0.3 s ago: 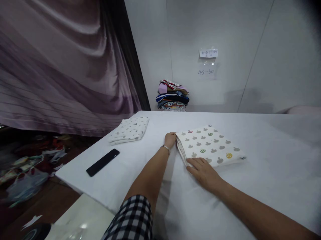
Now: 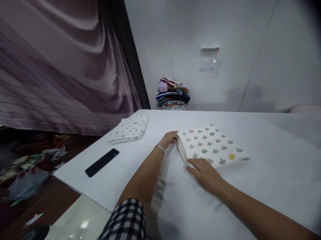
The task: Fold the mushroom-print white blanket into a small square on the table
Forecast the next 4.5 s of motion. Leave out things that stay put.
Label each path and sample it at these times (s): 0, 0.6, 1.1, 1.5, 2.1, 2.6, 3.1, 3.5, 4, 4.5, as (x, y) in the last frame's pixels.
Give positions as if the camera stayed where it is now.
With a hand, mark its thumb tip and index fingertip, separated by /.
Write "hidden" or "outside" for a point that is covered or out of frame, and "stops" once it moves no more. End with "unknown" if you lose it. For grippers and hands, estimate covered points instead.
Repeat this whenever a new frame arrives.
left hand: (178, 136)/(179, 133) (179, 135)/(181, 134) (179, 132)/(177, 131) (181, 138)/(182, 133) (186, 143)/(187, 138) (200, 172)/(201, 163) (192, 168)/(200, 162) (192, 172)/(200, 165) (199, 176)/(202, 168) (182, 156)/(185, 156)
right hand: (197, 171)/(186, 169) (196, 172)/(186, 169) (194, 173)/(186, 170) (194, 173)/(186, 169) (195, 175)/(184, 168) (251, 156)/(239, 145) (248, 158)/(239, 146) (249, 159)/(241, 148) (248, 158)/(239, 146) (200, 161)/(197, 151)

